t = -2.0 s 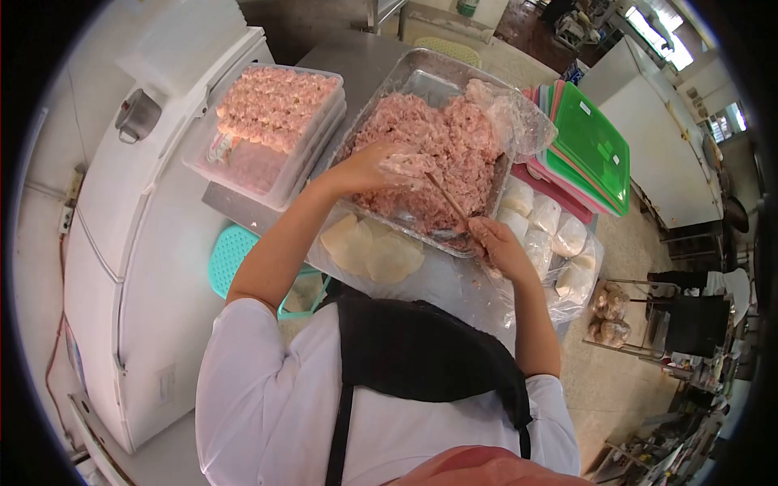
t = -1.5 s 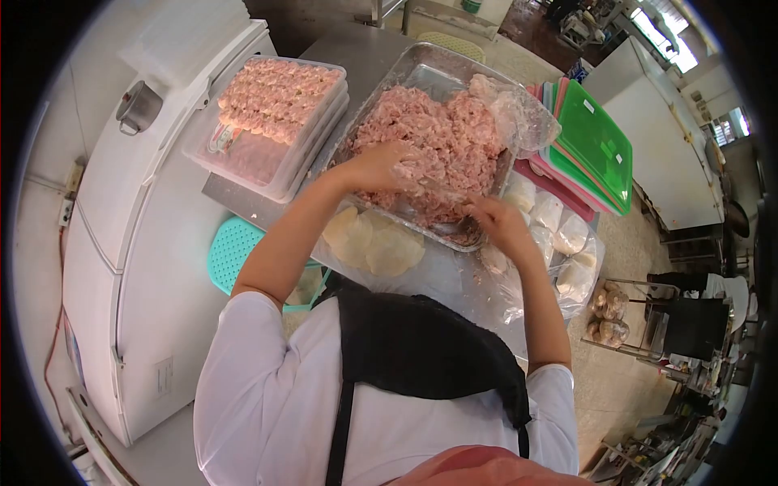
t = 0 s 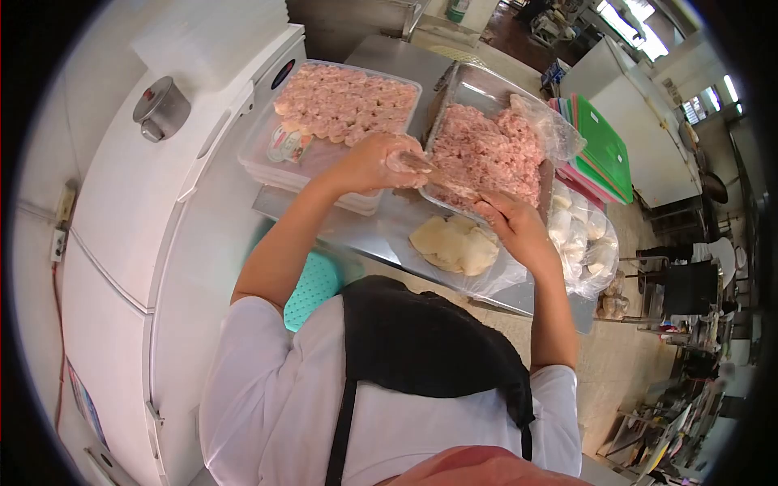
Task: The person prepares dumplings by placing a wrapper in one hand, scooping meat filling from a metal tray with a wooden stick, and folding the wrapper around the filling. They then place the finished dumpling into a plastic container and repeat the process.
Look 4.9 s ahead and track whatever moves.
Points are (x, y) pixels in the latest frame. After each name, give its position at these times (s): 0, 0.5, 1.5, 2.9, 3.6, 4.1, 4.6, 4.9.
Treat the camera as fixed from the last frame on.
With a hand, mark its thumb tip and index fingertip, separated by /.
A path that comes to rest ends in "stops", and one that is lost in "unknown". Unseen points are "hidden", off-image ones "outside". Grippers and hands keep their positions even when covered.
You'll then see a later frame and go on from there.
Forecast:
wooden spreading stick: (444, 180) (474, 214) (452, 213) (457, 219) (468, 219) (510, 212) (525, 219) (532, 222)
dumpling wrapper with meat filling: (402, 162) (269, 116) (268, 121) hidden hidden hidden hidden hidden
left hand: (418, 183)/(418, 160) (270, 125)/(263, 107) (270, 122)/(272, 102) (315, 132)/(320, 106) (353, 146)/(361, 117) (362, 148)/(369, 116) (476, 249)/(486, 239) (482, 260)/(488, 250)
right hand: (485, 208)/(485, 196) (485, 244)/(481, 234) (462, 248)/(461, 239) (465, 249)/(465, 243) (477, 244)/(476, 238) (519, 234)/(519, 224) (528, 238)/(527, 237) (548, 225)/(548, 226)

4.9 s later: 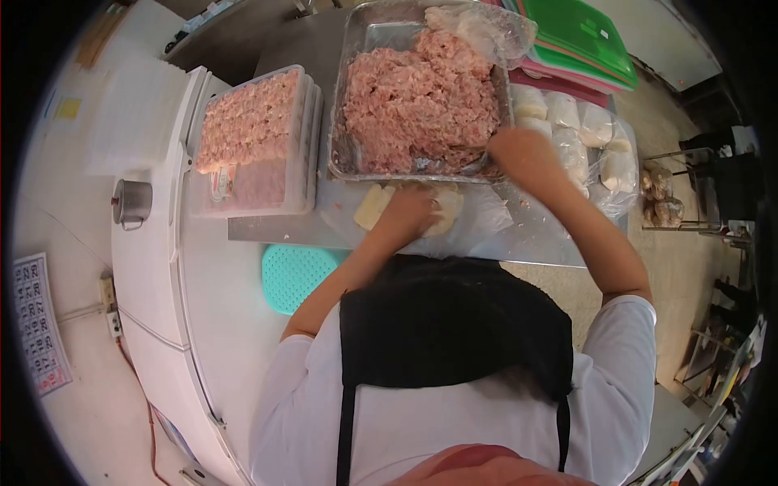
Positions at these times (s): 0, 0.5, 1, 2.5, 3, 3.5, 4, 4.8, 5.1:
wooden spreading stick: (477, 157) (470, 177) (497, 163) (419, 117) (474, 116) (450, 114) (475, 109) (317, 173) (278, 184)
dumpling wrapper with meat filling: hidden (418, 196) (356, 162) (364, 111) (399, 104) (397, 117) (380, 111) (287, 170) (260, 171)
left hand: (435, 218)/(441, 204) (428, 199)/(428, 188) (338, 156)/(345, 141) (310, 85)/(364, 79) (421, 117)/(410, 55) (410, 128)/(407, 105) (406, 133)/(399, 80) (299, 196)/(304, 167) (270, 200)/(272, 164)
right hand: (501, 153)/(503, 153) (503, 181)/(505, 183) (528, 153)/(533, 158) (465, 141)/(460, 119) (500, 133)/(488, 138) (497, 125)/(490, 113) (519, 135)/(511, 123) (372, 192)/(370, 171) (323, 204)/(328, 177)

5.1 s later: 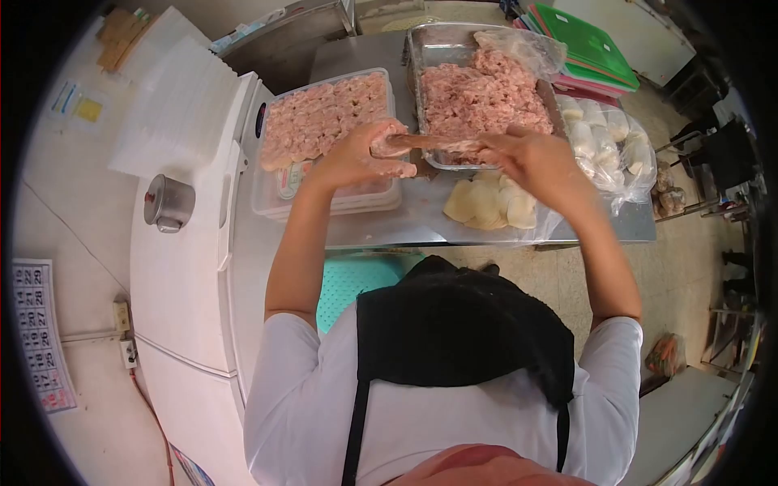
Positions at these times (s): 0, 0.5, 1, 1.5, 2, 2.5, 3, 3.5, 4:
wooden spreading stick: (435, 142) (444, 157) (554, 186) (549, 158) (544, 148) (552, 159) (560, 155) (553, 145) hidden
dumpling wrapper with meat filling: (388, 142) (351, 156) (377, 154) stops
dumpling wrapper with meat filling: hidden hidden hidden hidden hidden hidden hidden (471, 158) (455, 179)
left hand: (406, 167)/(402, 135) (362, 178)/(358, 147) (385, 168)/(369, 129) (383, 170)/(368, 144) (366, 163)/(358, 148) (500, 171)/(502, 157) (530, 202)/(529, 195) (467, 157)/(463, 152) (456, 181)/(456, 174)
right hand: (491, 156)/(487, 138) (485, 187)/(482, 173) (571, 227)/(569, 220) (571, 189)/(566, 180) (572, 159)/(571, 157) (576, 171)/(576, 172) (581, 150)/(583, 153) (568, 146)/(577, 150) (518, 136)/(525, 138)

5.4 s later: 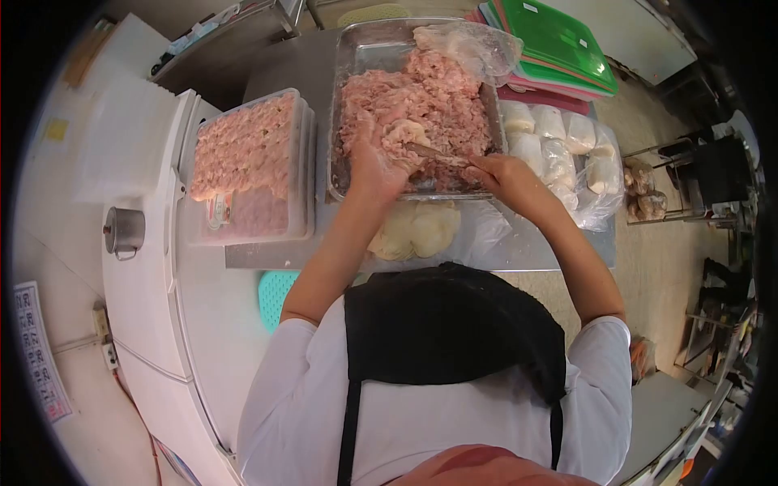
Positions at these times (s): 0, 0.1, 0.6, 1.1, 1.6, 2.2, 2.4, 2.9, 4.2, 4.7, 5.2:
wooden spreading stick: (444, 157) (450, 150) (442, 125) (449, 140) (484, 126) (452, 148) (397, 183) (324, 214) (428, 204) hidden hidden
dumpling wrapper with meat filling: (405, 137) (390, 148) (393, 129) (408, 151) (403, 133) (374, 155) (341, 174) (272, 210) (262, 198) stops
left hand: (371, 118)/(403, 113) (349, 119)/(389, 113) (408, 141)/(385, 92) (413, 167)/(413, 140) (429, 150)/(412, 111) (392, 169)/(386, 137) (368, 200)/(367, 165) (292, 232)/(288, 207) (266, 207)/(252, 177) (281, 212)/(272, 188) (374, 234)/(371, 223)
right hand: (483, 170)/(480, 162) (490, 163)/(493, 160) (491, 148)/(481, 152) (487, 148)/(480, 142) (517, 139)/(509, 136) (495, 161)/(486, 144) (436, 203)/(432, 190) (357, 239)/(363, 212) (443, 239)/(446, 222) (428, 179)/(447, 176) (434, 168)/(446, 166)

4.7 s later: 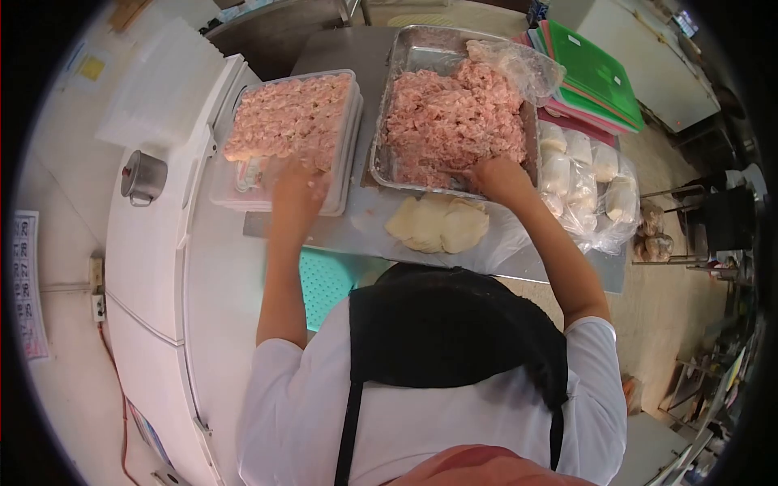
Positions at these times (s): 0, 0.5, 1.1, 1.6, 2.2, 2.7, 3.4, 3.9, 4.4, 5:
wooden spreading stick: hidden hidden hidden hidden (458, 121) (472, 121) (496, 121) (494, 129) (517, 144) (509, 120)
dumpling wrapper with meat filling: hidden (405, 221) (392, 201) (374, 143) (421, 106) (368, 122) (435, 108) (470, 123) (446, 114) (447, 99)
left hand: (324, 180)/(320, 154) (407, 222)/(405, 211) (375, 190)/(376, 187) (365, 147)/(367, 137) (394, 88)/(422, 87) (345, 110)/(362, 103) (416, 79)/(434, 79) (480, 138)/(486, 115) (453, 115)/(457, 102) (448, 94)/(451, 83)
right hand: (468, 177)/(484, 179) (476, 168)/(486, 169) (461, 181)/(473, 185) (441, 179)/(454, 181) (479, 146)/(474, 136) (475, 178)/(475, 181) (532, 149)/(524, 133) (536, 158)/(524, 145) (538, 150)/(533, 139) (542, 147)/(539, 135)

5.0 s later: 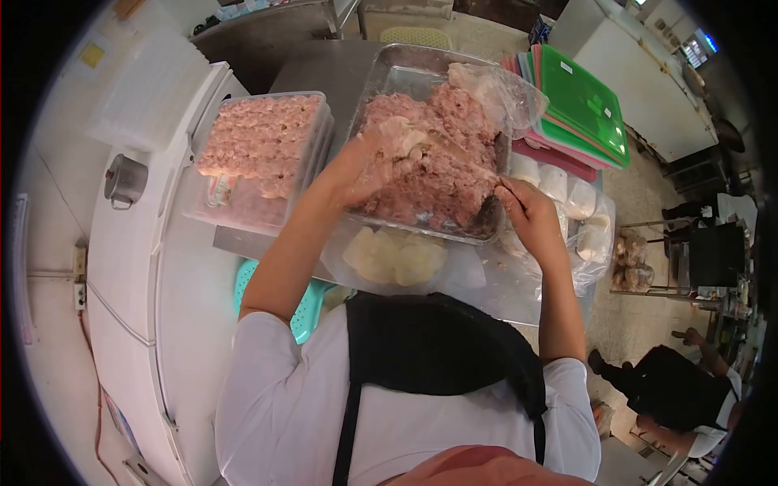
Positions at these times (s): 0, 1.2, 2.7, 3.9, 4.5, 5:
wooden spreading stick: (468, 160) (417, 183) (444, 205) (306, 231) (243, 243) (336, 249)
dumpling wrapper with meat filling: (400, 139) (397, 168) (412, 202) (236, 242) (235, 233) (229, 193)
left hand: (398, 135)/(409, 119) (408, 198)/(420, 167) (425, 227)/(428, 190) (250, 261)/(241, 204) (238, 248)/(244, 215) (233, 209)/(231, 178)
right hand: (501, 191)/(501, 177) (460, 211)/(459, 194) (486, 227)/(480, 215) (330, 271)/(342, 253) (263, 277)/(273, 258) (343, 275)/(350, 265)

